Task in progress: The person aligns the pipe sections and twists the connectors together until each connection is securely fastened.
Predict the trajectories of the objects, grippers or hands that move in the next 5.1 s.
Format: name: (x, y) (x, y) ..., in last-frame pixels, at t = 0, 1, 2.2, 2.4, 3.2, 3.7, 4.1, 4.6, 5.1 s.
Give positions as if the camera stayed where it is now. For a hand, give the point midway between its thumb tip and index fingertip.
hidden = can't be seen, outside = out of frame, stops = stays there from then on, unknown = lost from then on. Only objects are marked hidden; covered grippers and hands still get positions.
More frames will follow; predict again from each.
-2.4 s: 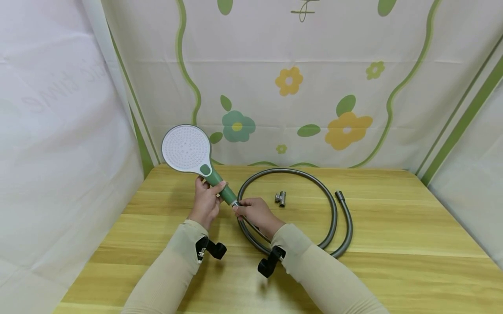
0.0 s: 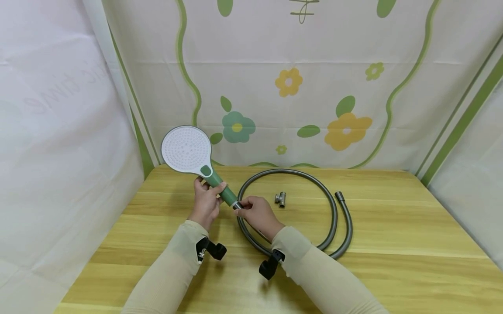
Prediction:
green and white shower head: (197, 162) (198, 162) (197, 165) (197, 165) (194, 171) (194, 174) (195, 176) (195, 178) (199, 179)
left hand: (213, 178) (213, 178) (212, 182) (210, 182) (207, 186) (205, 188) (206, 191) (205, 193) (207, 195)
right hand: (234, 212) (234, 211) (240, 213) (245, 212) (260, 218) (265, 219) (265, 222) (265, 222) (269, 224)

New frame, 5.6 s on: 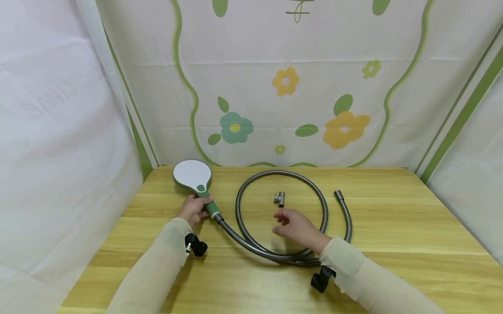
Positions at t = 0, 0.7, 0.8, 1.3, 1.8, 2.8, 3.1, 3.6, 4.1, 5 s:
right hand: (273, 225) (284, 222) stops

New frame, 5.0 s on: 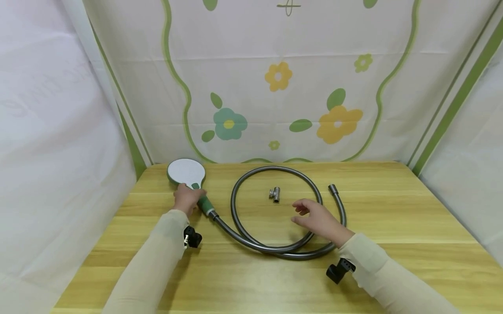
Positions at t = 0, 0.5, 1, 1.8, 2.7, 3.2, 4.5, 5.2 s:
left hand: (192, 188) (197, 175) (215, 168) (239, 167) (254, 172) (261, 175) (273, 185) (276, 186)
right hand: (293, 214) (295, 212) (298, 210) (303, 204) (313, 198) (319, 193) (333, 187) (336, 188)

